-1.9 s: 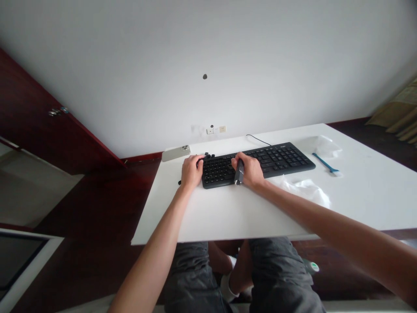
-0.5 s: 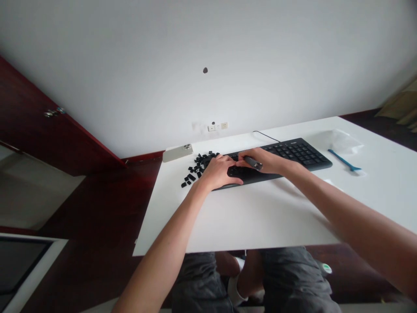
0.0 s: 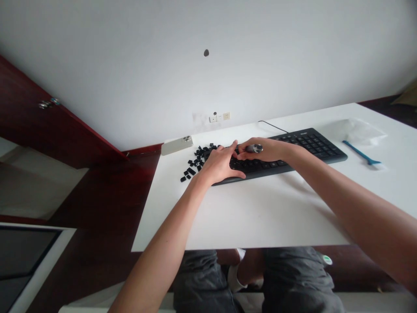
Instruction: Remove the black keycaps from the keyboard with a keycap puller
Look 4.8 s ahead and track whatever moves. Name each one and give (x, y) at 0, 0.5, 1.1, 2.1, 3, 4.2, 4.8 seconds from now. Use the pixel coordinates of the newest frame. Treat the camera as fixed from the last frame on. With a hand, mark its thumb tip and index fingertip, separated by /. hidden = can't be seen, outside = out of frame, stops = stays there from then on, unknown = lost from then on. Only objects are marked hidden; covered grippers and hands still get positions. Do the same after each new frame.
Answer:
dark pen-shaped keycap puller: (253, 149) (260, 151) (256, 153) (255, 180) (256, 184) (286, 151) (270, 153)
left hand: (246, 177)/(241, 142) (244, 175)/(236, 167) (242, 173)/(237, 167) (242, 172)/(239, 164) (244, 168)/(249, 162) (227, 157)/(227, 156) (210, 150)/(214, 146)
right hand: (239, 158)/(243, 158) (243, 158)/(250, 161) (242, 157)/(249, 159) (245, 169)/(245, 170) (241, 165)/(247, 170) (264, 134)/(271, 146) (249, 144)/(252, 148)

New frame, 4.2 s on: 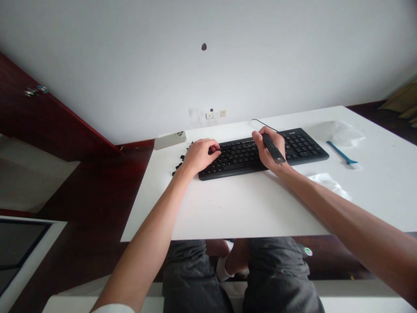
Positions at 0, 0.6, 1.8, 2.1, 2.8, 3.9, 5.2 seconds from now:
dark pen-shaped keycap puller: (272, 149) (259, 150) (250, 147) (246, 154) (247, 174) (246, 171) (245, 168)
left hand: (218, 153)/(218, 152) (203, 146)/(206, 142) (230, 158)/(229, 158) (231, 160)/(226, 150) (237, 169)/(236, 158) (233, 158)/(238, 157) (173, 312)/(180, 306)
right hand: (253, 132)/(260, 143) (239, 141)/(242, 145) (231, 150)/(238, 154) (233, 156)/(242, 157) (231, 159)/(236, 163) (235, 154)/(239, 160) (231, 157)/(232, 160)

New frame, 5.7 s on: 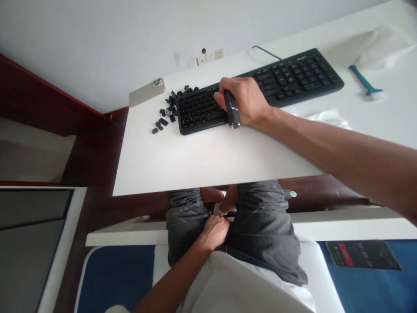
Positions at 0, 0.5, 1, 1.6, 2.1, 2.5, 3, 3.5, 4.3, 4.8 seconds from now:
dark pen-shaped keycap puller: (231, 108) (233, 107) (250, 86) (255, 77) (254, 83) (249, 71) (253, 70) (246, 78) (237, 86) (227, 54)
left hand: (225, 229)/(227, 229) (225, 232)/(226, 230) (156, 99)/(159, 105) (195, 79)/(196, 87) (213, 92)/(212, 101) (208, 88)/(209, 94) (216, 108)/(210, 76) (212, 133)/(216, 81) (212, 133)/(215, 79) (212, 132)/(211, 70)
right hand: (216, 96)/(221, 101) (215, 94)/(224, 101) (222, 67)/(233, 85) (221, 67)/(236, 87) (215, 79)/(225, 95) (218, 68)/(217, 84) (224, 67)/(225, 74) (227, 77)/(226, 78) (220, 87)/(216, 91) (213, 81)/(212, 86)

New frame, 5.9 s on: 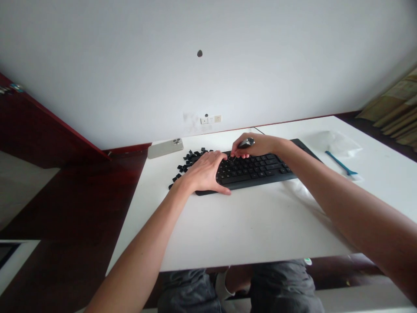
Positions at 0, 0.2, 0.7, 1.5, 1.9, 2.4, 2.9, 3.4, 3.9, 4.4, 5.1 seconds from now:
dark pen-shaped keycap puller: (246, 143) (251, 150) (250, 149) (245, 153) (240, 175) (239, 184) (246, 180) (246, 183) (246, 187) (253, 179) (362, 184)
left hand: (231, 194)/(231, 156) (230, 195)/(230, 161) (236, 192)/(231, 164) (236, 191)/(233, 165) (237, 191)/(232, 161) (236, 187)/(235, 162) (241, 182)/(240, 161) (233, 172)/(243, 162) (234, 169)/(243, 159) (234, 167)/(239, 155) (223, 158)/(224, 146)
right hand: (236, 158)/(233, 159) (238, 157)/(234, 160) (240, 156)/(236, 160) (245, 158)/(236, 161) (244, 165)/(237, 167) (233, 169)/(235, 167) (233, 168)/(235, 170) (234, 172)/(234, 175) (236, 173)/(237, 178) (241, 163)/(241, 168) (360, 186)/(354, 177)

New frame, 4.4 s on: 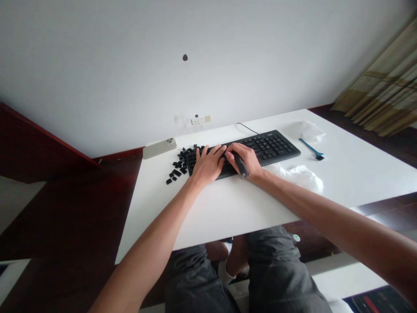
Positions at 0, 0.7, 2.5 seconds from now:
dark pen-shaped keycap puller: (240, 165) (326, 161) (235, 146)
left hand: (223, 158)/(227, 147) (213, 151)/(214, 141) outside
right hand: (228, 153)/(229, 157) (325, 163)/(321, 157) (227, 149)/(228, 145)

